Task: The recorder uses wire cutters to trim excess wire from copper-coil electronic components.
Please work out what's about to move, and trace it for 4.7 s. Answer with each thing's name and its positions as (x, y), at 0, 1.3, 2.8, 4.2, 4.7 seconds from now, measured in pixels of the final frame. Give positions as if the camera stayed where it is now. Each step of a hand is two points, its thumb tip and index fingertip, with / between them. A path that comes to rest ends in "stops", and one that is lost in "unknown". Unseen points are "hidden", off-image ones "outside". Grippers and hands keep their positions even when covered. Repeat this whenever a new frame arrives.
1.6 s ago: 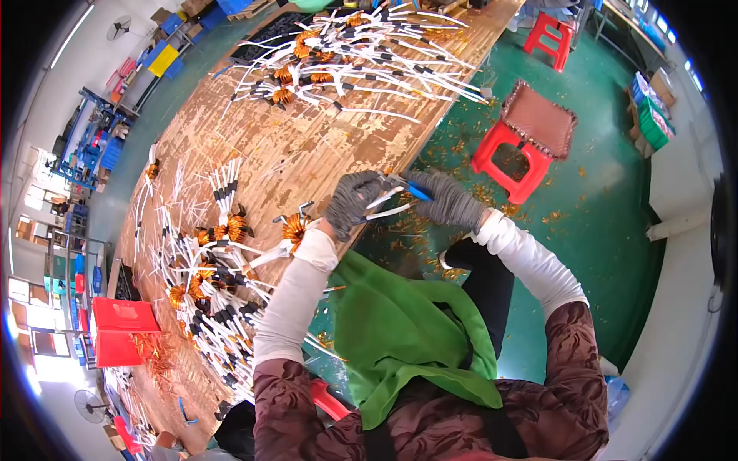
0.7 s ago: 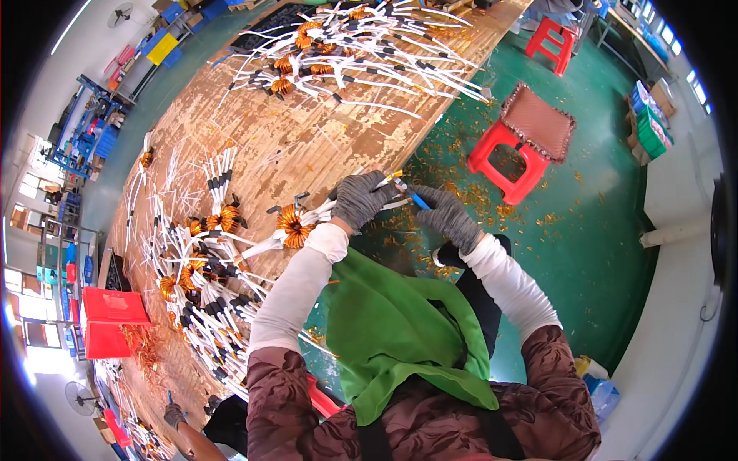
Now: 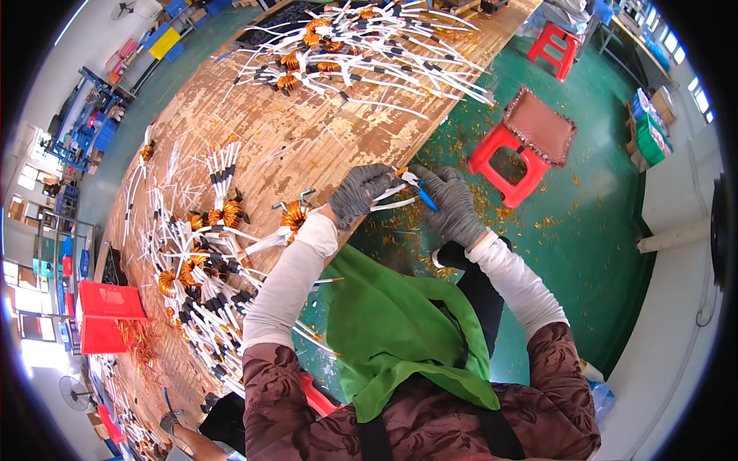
blue-handled wire cutters: (421, 191) (481, 224) (482, 263) (481, 258) (479, 265)
copper coil with white leads: (296, 218) (302, 209) outside (333, 15) (333, 15)
left hand: (392, 181)/(397, 177) (390, 202)/(379, 158) outside (305, 349)/(295, 331) (233, 225)/(205, 207)
right hand: (429, 207)/(423, 169) (478, 224)/(475, 221) (485, 262)/(476, 258) (485, 255)/(475, 246) (487, 261)/(476, 253)

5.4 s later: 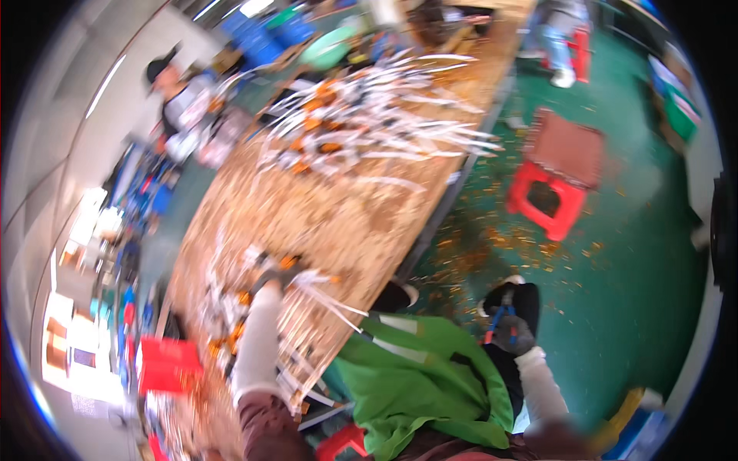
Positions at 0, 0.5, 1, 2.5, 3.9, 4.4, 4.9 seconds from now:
blue-handled wire cutters: (504, 315) (513, 315) (500, 313) (444, 275) (505, 293) (470, 290) (468, 296)
copper coil with white leads: (287, 267) (284, 266) (284, 285) (284, 284) (289, 278) (287, 282) (287, 284)
left hand: (297, 270)/(279, 281) (289, 263)/(280, 280) (408, 235)/(406, 226) (411, 270)/(422, 266) (454, 259)/(455, 245) (448, 274)/(452, 266) (448, 280)/(451, 276)
right hand: (510, 317)/(498, 315) (514, 313)/(509, 304) (495, 334)/(497, 314) (460, 285)/(444, 250) (495, 312)/(510, 285) (472, 314)/(478, 276) (472, 317)/(473, 283)

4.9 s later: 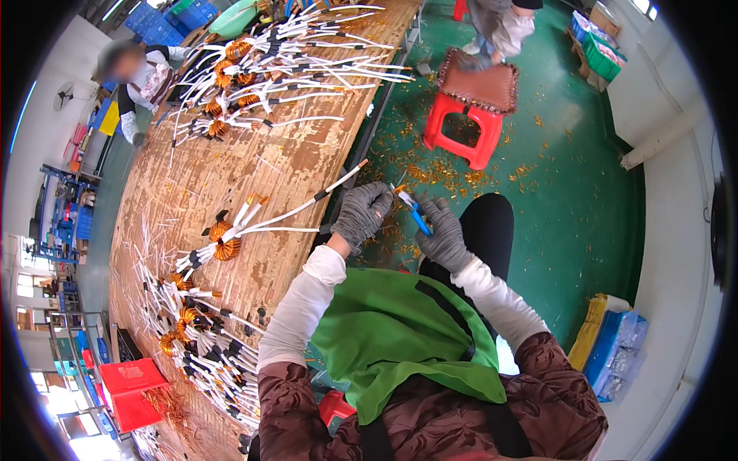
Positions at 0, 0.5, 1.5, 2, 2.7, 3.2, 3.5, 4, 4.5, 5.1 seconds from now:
blue-handled wire cutters: (415, 212) (417, 208) (434, 231) (475, 214) (369, 233) (358, 221) (347, 222) (344, 217) (338, 216) (337, 232)
copper coil with white leads: (225, 240) (226, 238) (225, 241) (220, 242) (264, 258) (270, 261) (269, 261) (270, 263) (270, 263) (265, 257)
left hand: (391, 196)/(394, 192) (387, 207)/(391, 208) (434, 219)/(417, 206) (409, 213)/(396, 182) (306, 223)/(305, 217) (316, 217)/(315, 211) (314, 216)/(316, 209) (311, 224)/(315, 212) (310, 217)/(314, 208) (319, 222)/(307, 210)
right hand: (424, 233)/(417, 198) (429, 215)/(418, 186) (433, 252)/(429, 228) (473, 236)/(475, 206) (382, 255)/(372, 217) (375, 242)/(360, 206) (366, 241)/(349, 207) (363, 223)/(337, 200) (352, 220)/(333, 199) (344, 247)/(332, 230)

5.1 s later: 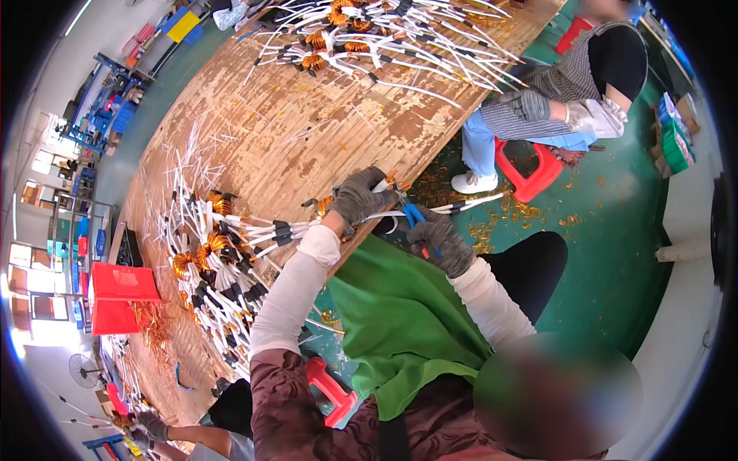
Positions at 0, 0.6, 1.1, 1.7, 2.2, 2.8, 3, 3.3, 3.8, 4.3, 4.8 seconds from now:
blue-handled wire cutters: (412, 213) (471, 208) (415, 210) (411, 202) (395, 204) (408, 213) (415, 218) (430, 200) (436, 201) (417, 196) (409, 192)
left hand: (394, 196)/(384, 179) (415, 193)/(389, 187) (380, 193)/(382, 186) (383, 192)/(383, 180) (382, 185)/(378, 174) (397, 197)/(390, 187) (405, 200)/(393, 191) (416, 197)/(395, 190) (390, 191)/(385, 179) (387, 189)/(383, 176) (386, 185)/(385, 176)
right hand: (416, 230)/(405, 209) (458, 221)/(457, 200) (426, 234)/(424, 197) (425, 221)/(424, 184) (400, 224)/(393, 205) (411, 232)/(400, 213) (419, 235)/(407, 216) (430, 224)/(420, 201) (447, 222)/(445, 180) (430, 221)/(430, 183) (425, 215)/(424, 176)

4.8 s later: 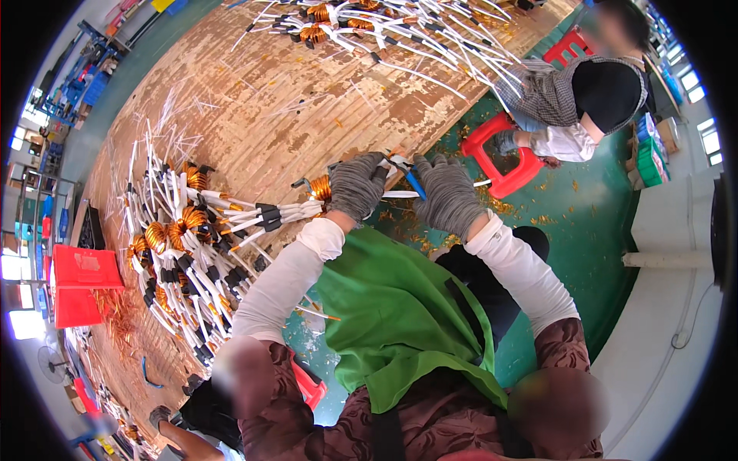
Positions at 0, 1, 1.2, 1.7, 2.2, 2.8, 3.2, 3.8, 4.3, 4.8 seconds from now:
blue-handled wire cutters: (411, 176) (418, 192) (419, 194) (422, 200) (411, 199) (426, 174) (463, 201) (501, 223) (439, 238) (425, 188)
left hand: (386, 167)/(385, 157) (399, 188)/(392, 175) (403, 189)/(395, 179) (416, 198)/(387, 191) (386, 185)/(384, 173) (396, 192)/(395, 174) (333, 221)/(342, 166) (323, 179)/(311, 176) (382, 186)/(387, 179) (388, 170)/(389, 163)
right hand: (426, 201)/(427, 161) (432, 210)/(422, 170) (428, 217)/(420, 177) (424, 231)/(421, 197) (410, 200)/(400, 194) (418, 182)/(417, 175) (455, 209)/(454, 195) (491, 238)/(492, 216) (435, 255)/(434, 232) (434, 206)/(435, 173)

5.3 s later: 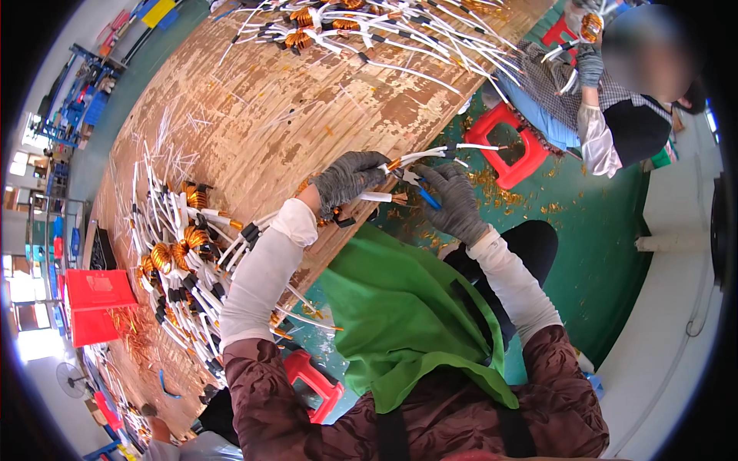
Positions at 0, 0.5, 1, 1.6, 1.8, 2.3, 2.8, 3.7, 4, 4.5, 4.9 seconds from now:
blue-handled wire cutters: (421, 188) (424, 177) (404, 185) (414, 203) (416, 209) (416, 204) (427, 214) (409, 200) (406, 190) (387, 201) (410, 199)
left hand: (387, 176)/(392, 169) (390, 178)/(396, 171) (384, 165)/(387, 157) (408, 184)/(391, 172) (409, 192)/(391, 177) (408, 191)/(389, 175) (410, 196)/(394, 186) (378, 183)/(382, 174) (377, 179)/(382, 172) (373, 170)/(376, 162) (399, 184)/(386, 176)
right hand: (430, 201)/(424, 169) (437, 183)/(420, 156) (405, 202)/(403, 180) (417, 212)/(406, 204) (418, 218)/(407, 210) (419, 217)/(407, 205) (428, 220)/(416, 210) (420, 219)/(420, 180) (416, 210)/(414, 172) (383, 208)/(379, 200) (401, 212)/(397, 208)

